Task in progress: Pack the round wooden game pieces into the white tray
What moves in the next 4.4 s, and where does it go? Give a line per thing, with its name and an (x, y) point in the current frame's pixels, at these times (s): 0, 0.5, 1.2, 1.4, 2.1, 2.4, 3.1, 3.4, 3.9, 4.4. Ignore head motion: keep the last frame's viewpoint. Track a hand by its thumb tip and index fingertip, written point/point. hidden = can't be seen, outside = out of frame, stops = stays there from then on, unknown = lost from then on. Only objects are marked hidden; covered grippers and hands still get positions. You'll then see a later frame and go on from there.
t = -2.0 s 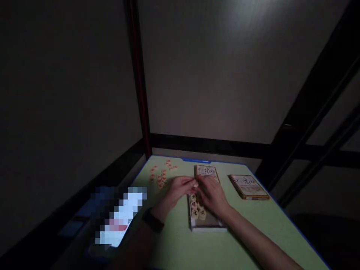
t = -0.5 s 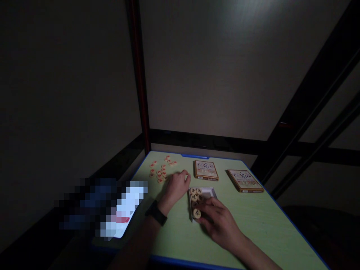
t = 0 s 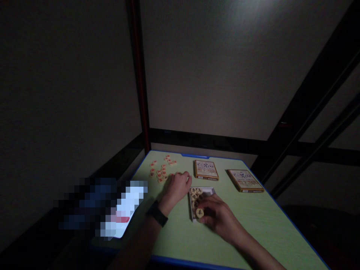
round wooden piece with black character: hidden hidden hidden hidden hidden hidden (214, 190) (215, 190) (211, 208) (206, 213)
left hand: (190, 177)/(188, 179) (189, 177)/(189, 179) (155, 168)/(157, 169) (151, 171)/(155, 173) (163, 175)/(166, 176) (163, 176)/(167, 178) (219, 197)/(215, 186) (205, 183)/(200, 176) (196, 186)/(201, 180) (197, 186)/(202, 181)
right hand: (198, 220)/(197, 212) (198, 222)/(194, 214) (199, 219)/(198, 210) (209, 199)/(207, 198) (212, 198)/(208, 199) (212, 200)/(208, 201) (218, 197)/(216, 190) (217, 191)/(213, 187) (216, 210)/(209, 210) (213, 213)/(206, 212)

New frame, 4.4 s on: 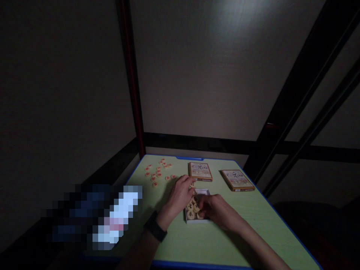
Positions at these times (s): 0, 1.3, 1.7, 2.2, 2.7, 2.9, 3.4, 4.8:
left hand: (192, 188)/(196, 183) (182, 183)/(187, 182) (184, 182)/(186, 187) (181, 184)/(183, 187) (182, 186)/(183, 189) stops
right hand: (207, 214)/(200, 213) (203, 212)/(202, 213) (200, 211)/(200, 214) (200, 191)/(196, 192) (200, 192)/(196, 193) (200, 192)/(197, 193) (199, 194)/(196, 196) (203, 197)/(200, 198)

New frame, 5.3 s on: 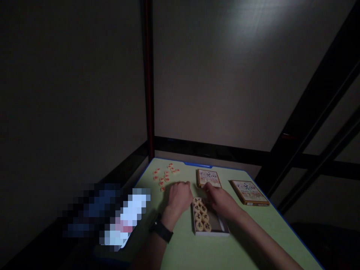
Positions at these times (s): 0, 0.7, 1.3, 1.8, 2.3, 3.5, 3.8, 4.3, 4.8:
left hand: (185, 189)/(188, 189) (168, 183)/(168, 180) (182, 183)/(183, 180) (179, 183)/(173, 176) (178, 182)/(176, 176) (177, 183)/(169, 175) (178, 183)/(169, 173) (181, 181)/(181, 174) (183, 183)/(186, 185)
right hand: (212, 199)/(204, 193) (182, 180)/(177, 175) (168, 166)/(167, 166) (168, 168)/(164, 171) (154, 172)/(152, 173) (174, 172)/(170, 175) (177, 173)/(175, 177) (195, 171)/(190, 173) (177, 171)/(171, 172)

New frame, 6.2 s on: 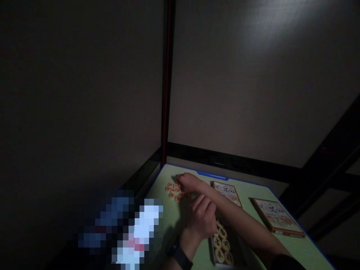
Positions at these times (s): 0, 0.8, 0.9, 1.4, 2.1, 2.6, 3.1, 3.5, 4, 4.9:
round wooden piece with red character: hidden (233, 200) (238, 202) (237, 212) (245, 208) (228, 227) (226, 227) (225, 225) (226, 225) hidden
round wooden piece with red character: hidden (228, 202) (227, 198) (230, 211) (232, 210) (221, 197) (222, 202) (223, 203) (224, 205) (226, 223)
left hand: (212, 209)/(215, 214) (233, 198)/(229, 198) (231, 197)/(226, 196) (234, 209)/(229, 208) (233, 210)/(229, 208) (223, 199)/(218, 195) (225, 201)/(220, 198) (226, 202)/(220, 199) (228, 206)/(222, 201) (219, 199)/(217, 199)
right hand: (182, 187)/(177, 184) (233, 205)/(229, 190) (238, 206)/(232, 196) (232, 215)/(231, 202) (240, 211)/(238, 201) (229, 233)/(227, 229) (228, 232)/(227, 225) (229, 230)/(224, 222) (230, 219)/(225, 207) (228, 228)/(220, 217)

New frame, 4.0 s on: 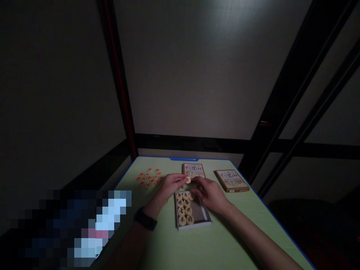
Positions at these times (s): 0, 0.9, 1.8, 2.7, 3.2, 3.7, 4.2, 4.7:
round wooden piece with red character: (188, 180) (192, 195) stops
round wooden piece with red character: hidden hidden hidden hidden hidden (183, 171) (193, 177) (199, 182)
left hand: (191, 180)/(188, 178) (185, 177)/(183, 176) (142, 170)/(146, 169) (148, 173)/(150, 174) (154, 176)/(156, 176) (181, 174)/(181, 172) (196, 181)/(191, 177) (188, 182)/(185, 176)
right hand: (195, 190)/(191, 182) (194, 199)/(188, 192) (195, 183)/(193, 185) (193, 186)/(194, 192) (193, 186)/(193, 191) (195, 185)/(190, 174) (196, 183)/(192, 176) (196, 185)/(193, 182)

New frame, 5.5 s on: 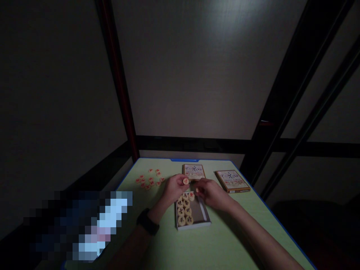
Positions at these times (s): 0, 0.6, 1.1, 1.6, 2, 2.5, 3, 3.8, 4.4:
round wooden piece with red character: (186, 181) (187, 186) (188, 187) (189, 183) (189, 184) (197, 193) stops
left hand: (188, 186)/(189, 180) (187, 191)/(190, 185) (188, 191)/(192, 185) (191, 189)/(190, 183) (195, 191)/(190, 186) (192, 197)/(194, 191) (192, 200)/(195, 197) (165, 181)/(162, 178) (162, 178)/(163, 176)
right hand: (199, 193)/(194, 193) (200, 199)/(196, 198) (200, 199)/(194, 193) (195, 195)/(190, 186) (193, 191)/(188, 187) (200, 196)/(197, 198) (202, 197)/(198, 196) (201, 188)/(198, 189) (200, 185)/(199, 187)

